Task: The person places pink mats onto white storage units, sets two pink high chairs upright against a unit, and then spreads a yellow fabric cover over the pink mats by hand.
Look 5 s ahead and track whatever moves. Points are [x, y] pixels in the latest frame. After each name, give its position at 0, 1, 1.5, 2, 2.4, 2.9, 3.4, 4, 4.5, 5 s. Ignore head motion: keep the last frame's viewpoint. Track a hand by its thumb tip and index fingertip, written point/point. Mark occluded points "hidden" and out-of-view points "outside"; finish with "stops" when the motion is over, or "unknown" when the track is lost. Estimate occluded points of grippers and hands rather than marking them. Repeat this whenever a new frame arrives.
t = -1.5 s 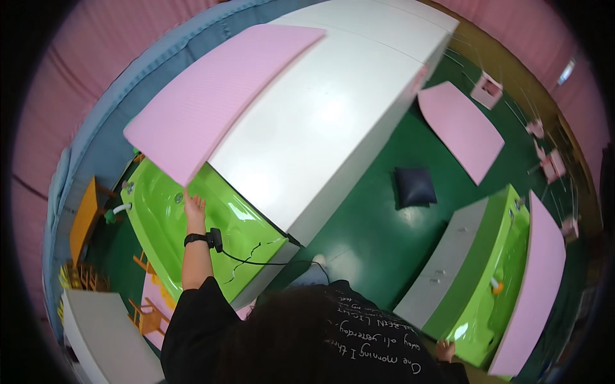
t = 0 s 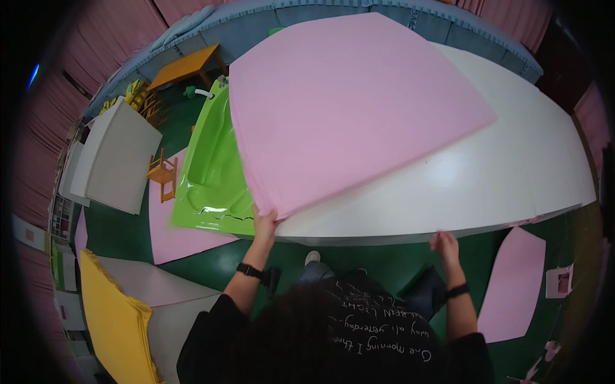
pink mat: [341, 110] [368, 134] [396, 137] [389, 141] [372, 161] [365, 178] [137, 290] stops
left hand: [275, 210]/[262, 198] [226, 247]/[220, 236] [251, 228]/[242, 217] [255, 215]/[256, 212] [278, 213]/[272, 209] [300, 221]/[290, 213] [289, 211]/[283, 199] [280, 202]/[285, 202] [293, 217]/[299, 216] [307, 216]/[312, 216]
right hand: [442, 233]/[438, 233] [442, 199]/[439, 204] [458, 211]/[459, 219] [465, 208]/[460, 217] [479, 214]/[479, 221] [491, 219]/[497, 220] [455, 246]/[457, 242] [425, 238]/[423, 240] [417, 240]/[415, 241] [416, 243]/[414, 244]

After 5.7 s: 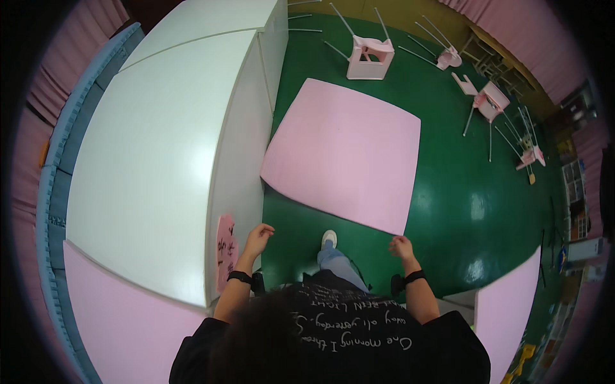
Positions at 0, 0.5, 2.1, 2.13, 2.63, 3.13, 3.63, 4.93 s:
pink mat: [346, 152] [346, 152] [339, 119] [339, 116] [339, 128] [324, 106] [140, 265] [188, 172]
left hand: [268, 234]/[271, 232] [263, 228]/[266, 226] [322, 181]/[322, 176] [324, 177]/[324, 172] [352, 203]/[347, 197] [327, 202]/[324, 197] [243, 284]/[229, 269] [239, 284]/[244, 282]
right hand: [393, 238]/[392, 237] [406, 285]/[406, 284] [369, 243]/[350, 252] [370, 240]/[351, 249] [351, 249]/[348, 244] [366, 201]/[355, 191] [374, 100]/[351, 92] [284, 139]/[290, 128]

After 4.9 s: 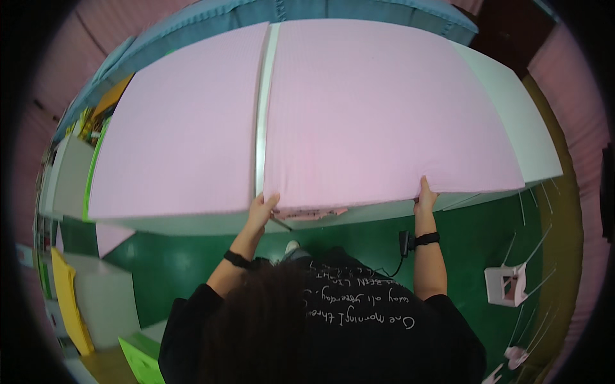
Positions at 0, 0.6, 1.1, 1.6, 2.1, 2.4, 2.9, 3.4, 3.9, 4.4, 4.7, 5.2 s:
pink mat: [380, 110] [366, 120] [382, 117] [364, 103] [134, 312] stops
pink high chair with gray straps: [506, 285] [506, 285] [506, 285] [506, 285] [506, 285] [506, 285] [506, 285] [506, 285] [506, 285] [398, 208] [398, 206] [402, 176]
left hand: [278, 195]/[279, 198] [260, 194]/[262, 203] [248, 198]/[248, 213] [298, 214]/[300, 228] [291, 211]/[294, 215] [290, 206]/[292, 209] [275, 204]/[278, 206] [301, 205]/[303, 207] [309, 234]/[308, 233] [291, 254]/[291, 255] [299, 240]/[299, 241] [327, 188]/[328, 190]
right hand: [422, 179]/[430, 179] [400, 188]/[402, 188] [391, 182]/[387, 192] [380, 184]/[380, 199] [403, 202]/[402, 205] [406, 203]/[405, 204] [391, 218]/[389, 221] [391, 199]/[389, 201] [411, 219]/[409, 223] [411, 244]/[403, 250] [414, 241]/[405, 248] [427, 210]/[420, 212]

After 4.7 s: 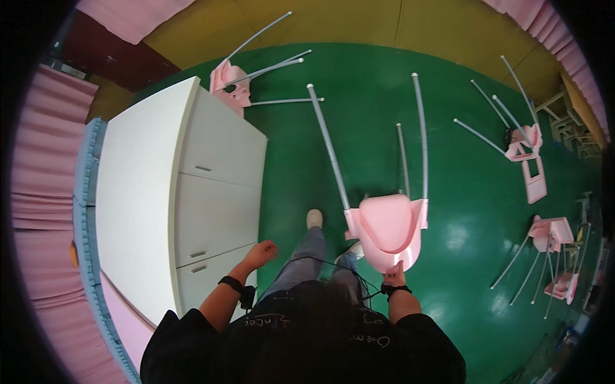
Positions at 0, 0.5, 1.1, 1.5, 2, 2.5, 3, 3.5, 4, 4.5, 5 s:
pink high chair with gray straps: [386, 228] [369, 198] [367, 147] [365, 138] [346, 79] [357, 65] [345, 47] [332, 32] [329, 27] [327, 26] [319, 28]
left hand: [274, 249]/[276, 250] [307, 204]/[309, 206] [299, 189]/[303, 189] [312, 181]/[314, 178] [343, 173]/[338, 161] [345, 176]/[345, 163] [315, 153]/[311, 150] [298, 134]/[294, 133] [293, 136]/[295, 144] [299, 137]/[304, 141] [306, 139]/[308, 146]
right hand: [403, 261]/[393, 264] [414, 241]/[407, 240] [431, 129]/[421, 130] [415, 81]/[403, 90] [429, 64]/[417, 79] [427, 143]/[430, 149] [408, 196]/[419, 199] [402, 146]/[408, 152] [398, 141]/[394, 150] [404, 140]/[400, 147] [403, 145]/[398, 150]

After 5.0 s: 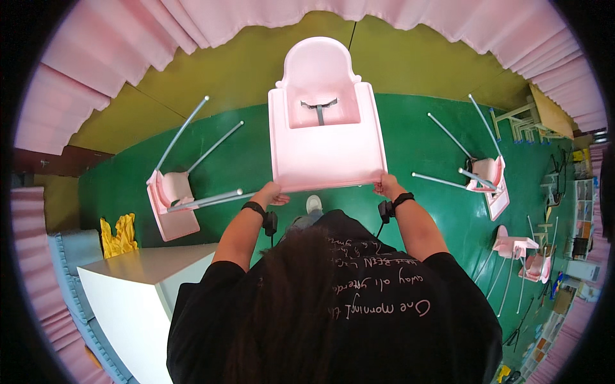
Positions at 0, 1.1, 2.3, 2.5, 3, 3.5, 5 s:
pink high chair with gray straps: [324, 120] [327, 140] [499, 199] stops
pink high chair without straps: [172, 203] [172, 203] [172, 203] [172, 203] [172, 203] [172, 203] [294, 125]
left hand: [283, 183]/[285, 187] [298, 192]/[301, 195] [301, 191]/[302, 191] [311, 188]/[312, 187] [330, 189]/[331, 190] [282, 177]/[285, 179] [273, 175]/[274, 179]
right hand: [378, 171]/[374, 176] [399, 187]/[395, 194] [424, 156]/[422, 157] [425, 158]/[423, 158] [417, 182]/[415, 181] [454, 267]/[451, 268] [390, 233]/[385, 232]

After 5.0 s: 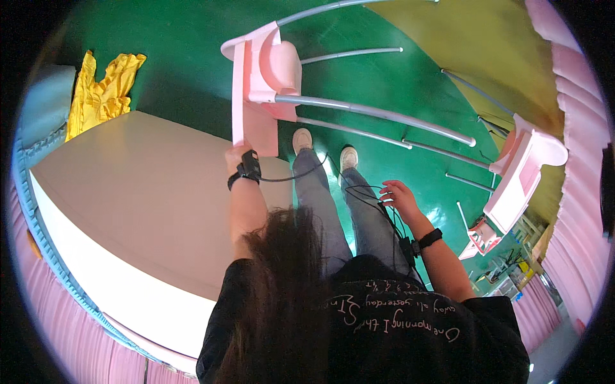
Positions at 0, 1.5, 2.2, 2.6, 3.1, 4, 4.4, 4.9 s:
pink high chair without straps: [264, 84] [287, 58] [311, 25] [352, 34] [377, 43] [383, 27] [408, 39] [408, 39]
left hand: [252, 144]/[254, 148] [270, 136]/[273, 123] [259, 108]/[265, 108] [274, 86]/[281, 95] [277, 75]/[279, 77] [291, 62]/[294, 64] [271, 78]/[274, 70] [254, 118]/[252, 110]
right hand: [393, 186]/[387, 184] [286, 81]/[278, 72] [375, 64]/[369, 50] [400, 92]/[400, 90] [389, 133]/[386, 140] [402, 112]/[394, 117] [419, 94]/[424, 92] [354, 33]/[353, 32]

